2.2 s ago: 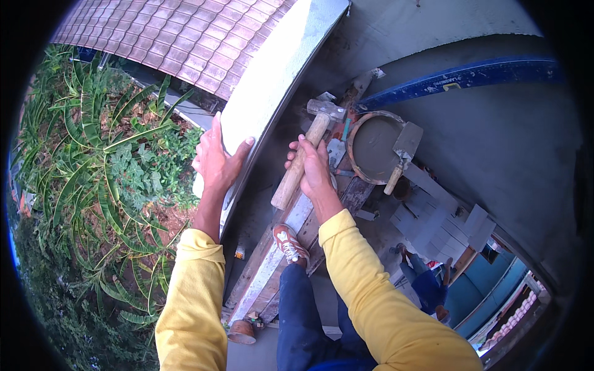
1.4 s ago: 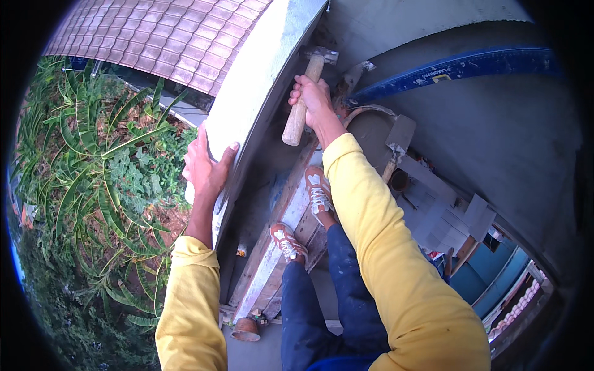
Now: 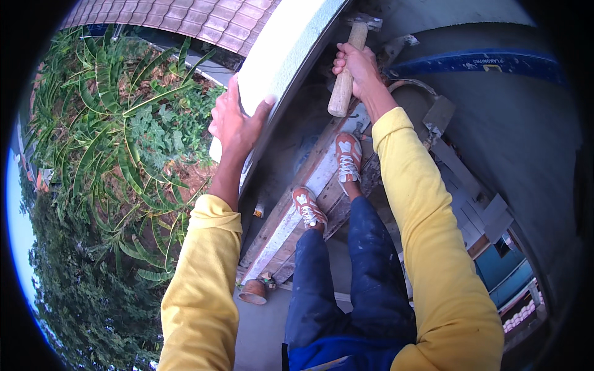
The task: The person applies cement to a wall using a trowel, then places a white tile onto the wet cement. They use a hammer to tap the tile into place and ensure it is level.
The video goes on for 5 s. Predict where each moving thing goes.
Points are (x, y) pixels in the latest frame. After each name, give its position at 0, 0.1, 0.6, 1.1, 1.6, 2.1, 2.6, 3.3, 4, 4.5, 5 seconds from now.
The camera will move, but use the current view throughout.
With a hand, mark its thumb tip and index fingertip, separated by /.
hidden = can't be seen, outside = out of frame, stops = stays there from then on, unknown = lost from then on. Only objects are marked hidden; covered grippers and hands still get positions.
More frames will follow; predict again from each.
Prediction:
wooden-handled club hammer: (354, 51) (358, 50) (373, 53) (350, 93) (284, 206) (278, 199) (270, 186) (359, 80) (335, 11) (339, 15) outside
left hand: (272, 104)/(236, 75) (272, 103)/(235, 76) (273, 103)/(239, 76) (274, 100)/(235, 72) (272, 123)/(241, 91) (268, 127)/(236, 95) (264, 127)/(232, 97) (266, 127)/(235, 95) (263, 130)/(231, 95) (297, 56)/(253, 41) (300, 60)/(259, 40)
right hand: (340, 44)/(345, 48) (339, 42)/(343, 45) (357, 54)/(370, 51) (334, 109)/(350, 94) (280, 211)/(279, 198) (263, 202)/(263, 190) (261, 188)/(264, 170) (349, 86)/(361, 79) (329, 25)/(347, 23) (334, 28)/(352, 21) (335, 12)/outside

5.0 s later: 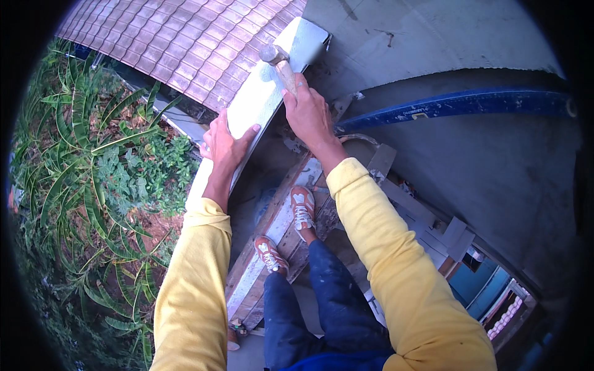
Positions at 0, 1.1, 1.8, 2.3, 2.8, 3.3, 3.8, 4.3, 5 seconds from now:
wooden-handled club hammer: (287, 78) (235, 60) (242, 53) outside (277, 18) (275, 9) (326, 60) (336, 111) (273, 235)
left hand: (258, 130)/(226, 110) (258, 135)/(229, 114) (259, 132)/(229, 110) (265, 129)/(232, 112) (264, 128)/(232, 110) (267, 127)/(234, 108) (266, 128)/(233, 111) (263, 127)/(230, 109) (213, 196)/(196, 180)
right hand: (285, 91)/(297, 78) (226, 57)/(234, 56) (236, 64)/(245, 55) outside (273, 19)/(285, 11) (288, 12)/(299, 3) (322, 70)/(337, 66) (322, 125)/(330, 129) (266, 235)/(267, 240)

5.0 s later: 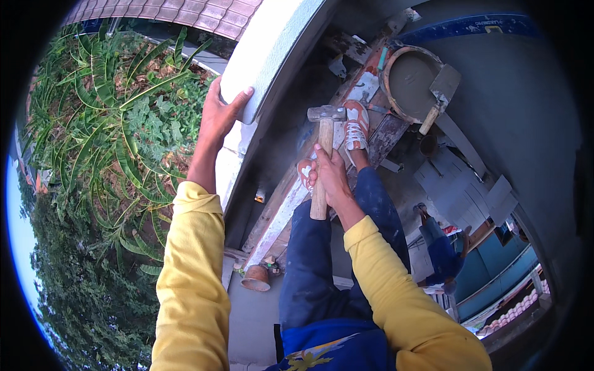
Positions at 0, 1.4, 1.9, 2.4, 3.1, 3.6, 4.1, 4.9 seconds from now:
wooden-handled club hammer: (325, 147) (290, 113) (358, 153) (411, 171) (400, 120) (377, 23) (357, 5) (359, 3)
left hand: (251, 90)/(229, 78) (239, 90)/(224, 79) (264, 51)/(231, 48) (280, 46)/(247, 50) (276, 43)/(244, 50) (270, 41)/(240, 41) (281, 25)/(247, 25) (284, 22)/(253, 19)
right hand: (316, 145)/(317, 152) (280, 110)/(281, 119) (344, 157)/(351, 158) (401, 184)/(407, 181) (389, 130)/(397, 129) (364, 20)/(371, 25) outside/(349, 3) outside/(353, 1)

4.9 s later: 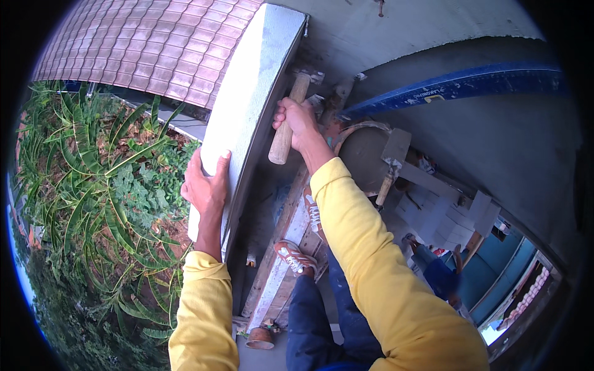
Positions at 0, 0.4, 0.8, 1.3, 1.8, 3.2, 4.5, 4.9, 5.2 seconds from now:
wooden-handled club hammer: (294, 104) (293, 111) (319, 148) (316, 101) (305, 93) (317, 105) (309, 236) (269, 241) (264, 242)
left hand: (227, 154)/(202, 148) (228, 155)/(202, 149) (232, 154)/(202, 149) (247, 153)/(206, 147) (252, 151)/(210, 147) (213, 166)/(184, 161) (233, 220)/(199, 213) (235, 211)/(217, 201) (236, 207)/(217, 199)
right hand: (283, 100)/(289, 102) (281, 108)/(287, 109) (306, 156)/(313, 154) (307, 130)/(323, 109) (304, 118)/(311, 96) (309, 129)/(319, 112) (308, 248)/(309, 241) (264, 245)/(266, 245) (258, 240)/(260, 241)

